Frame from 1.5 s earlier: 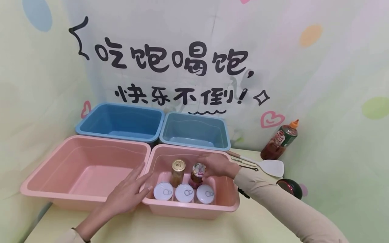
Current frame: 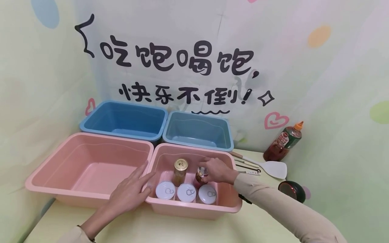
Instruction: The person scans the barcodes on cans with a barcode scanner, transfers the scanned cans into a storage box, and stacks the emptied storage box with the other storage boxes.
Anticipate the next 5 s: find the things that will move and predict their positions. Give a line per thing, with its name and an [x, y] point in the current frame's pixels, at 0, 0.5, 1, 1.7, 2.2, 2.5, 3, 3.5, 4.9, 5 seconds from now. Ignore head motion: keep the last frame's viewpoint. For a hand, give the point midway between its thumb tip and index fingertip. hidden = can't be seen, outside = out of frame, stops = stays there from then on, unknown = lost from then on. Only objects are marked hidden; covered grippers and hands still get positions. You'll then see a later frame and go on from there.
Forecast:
pink-labeled jar with patterned lid: [201, 175] [205, 168] [217, 159] [255, 162] [270, 176] [276, 182] [278, 187] [273, 186] [258, 144] [252, 138]
right hand: [199, 174] [204, 165] [220, 155] [266, 158] [279, 172] [282, 179] [284, 184] [280, 183] [263, 135] [257, 128]

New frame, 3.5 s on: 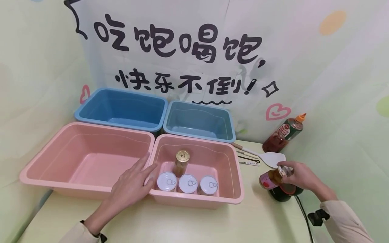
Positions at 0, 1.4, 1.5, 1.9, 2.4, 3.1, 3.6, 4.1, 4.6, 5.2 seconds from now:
pink-labeled jar with patterned lid: [275, 178] [263, 137] [258, 131] [235, 112] [214, 103] [180, 100] [159, 100] [150, 112] [146, 117] [144, 119]
right hand: [281, 175] [269, 128] [263, 121] [239, 102] [214, 91] [178, 86] [156, 88] [147, 101] [142, 110] [140, 116]

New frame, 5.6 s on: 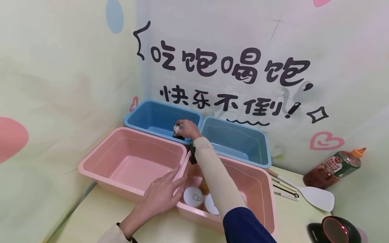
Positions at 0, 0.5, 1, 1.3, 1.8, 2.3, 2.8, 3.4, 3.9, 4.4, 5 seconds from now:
pink-labeled jar with patterned lid: [179, 132] [178, 133] [177, 133] [178, 135] [180, 137] [185, 137] stops
yellow jar with gold lid: [204, 187] [204, 187] [204, 187] [204, 187] [204, 187] [204, 187] [204, 187] [204, 187] [204, 187] [204, 187] [215, 182]
right hand: [175, 129] [175, 132] [176, 132] [183, 134] [179, 131] [181, 125] [182, 121] [190, 126] [203, 151] [207, 170] [206, 180]

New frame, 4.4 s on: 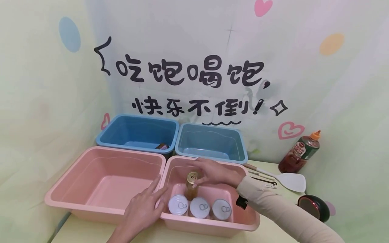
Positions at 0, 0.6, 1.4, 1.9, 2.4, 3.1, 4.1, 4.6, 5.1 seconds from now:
yellow jar with gold lid: [192, 186] [191, 185] [191, 185] [191, 187] [195, 181] [206, 176] [239, 164] [272, 171] [287, 186]
right hand: [188, 176] [188, 185] [185, 183] [187, 183] [193, 175] [208, 172] [249, 163] [285, 169] [298, 184]

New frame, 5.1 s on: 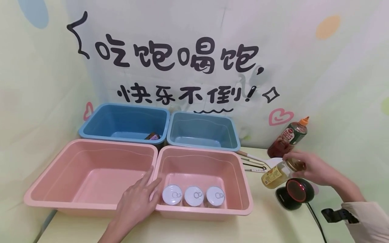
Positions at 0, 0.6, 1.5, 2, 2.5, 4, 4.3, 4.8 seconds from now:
yellow jar with gold lid: [281, 173] [282, 180] [277, 185] [276, 188] [277, 186] [280, 180] [275, 162] [252, 121]
right hand: [290, 170] [289, 175] [284, 181] [283, 184] [286, 184] [281, 174] [280, 155] [254, 111]

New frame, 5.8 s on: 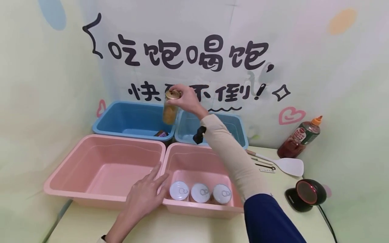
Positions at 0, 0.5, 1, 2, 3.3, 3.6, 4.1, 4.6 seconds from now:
yellow jar with gold lid: [171, 107] [159, 121] [157, 127] [156, 130] [161, 133] stops
right hand: [168, 96] [155, 112] [152, 126] [154, 133] [156, 116] [159, 109] [171, 116] [197, 149]

